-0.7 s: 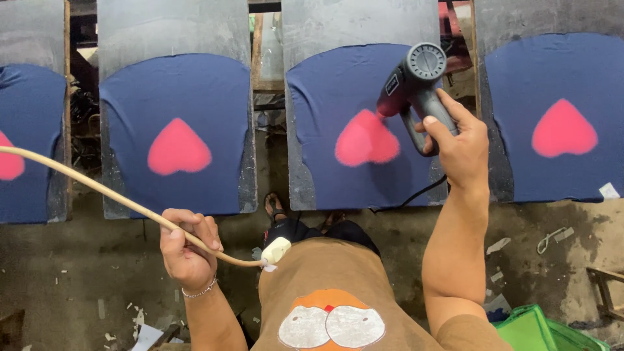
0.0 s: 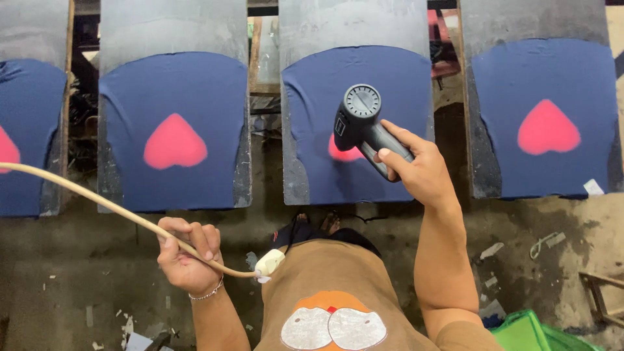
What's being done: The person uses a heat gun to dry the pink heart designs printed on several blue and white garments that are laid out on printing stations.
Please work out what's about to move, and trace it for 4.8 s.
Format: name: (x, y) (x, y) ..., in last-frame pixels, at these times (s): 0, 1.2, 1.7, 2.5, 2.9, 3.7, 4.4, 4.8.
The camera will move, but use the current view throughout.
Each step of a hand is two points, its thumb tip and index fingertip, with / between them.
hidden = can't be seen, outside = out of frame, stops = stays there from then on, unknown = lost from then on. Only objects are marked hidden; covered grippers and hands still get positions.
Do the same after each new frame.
black heat gun: (363, 123) (608, 131) outside outside (603, 113) outside (610, 94) (622, 86)
beige extension cord with white socket: (151, 227) (336, 258) (361, 258) (354, 256) (352, 259) (357, 257) (354, 262) (352, 263)
left hand: (170, 236)/(190, 231) (304, 271)/(302, 232) (337, 265)/(313, 228) (328, 252)/(312, 226) (325, 253)/(311, 230) (329, 250)/(315, 229) (326, 255)/(315, 234) (322, 254)/(313, 235)
right hand: (385, 153)/(382, 121) outside outside outside outside/(622, 116) outside outside outside

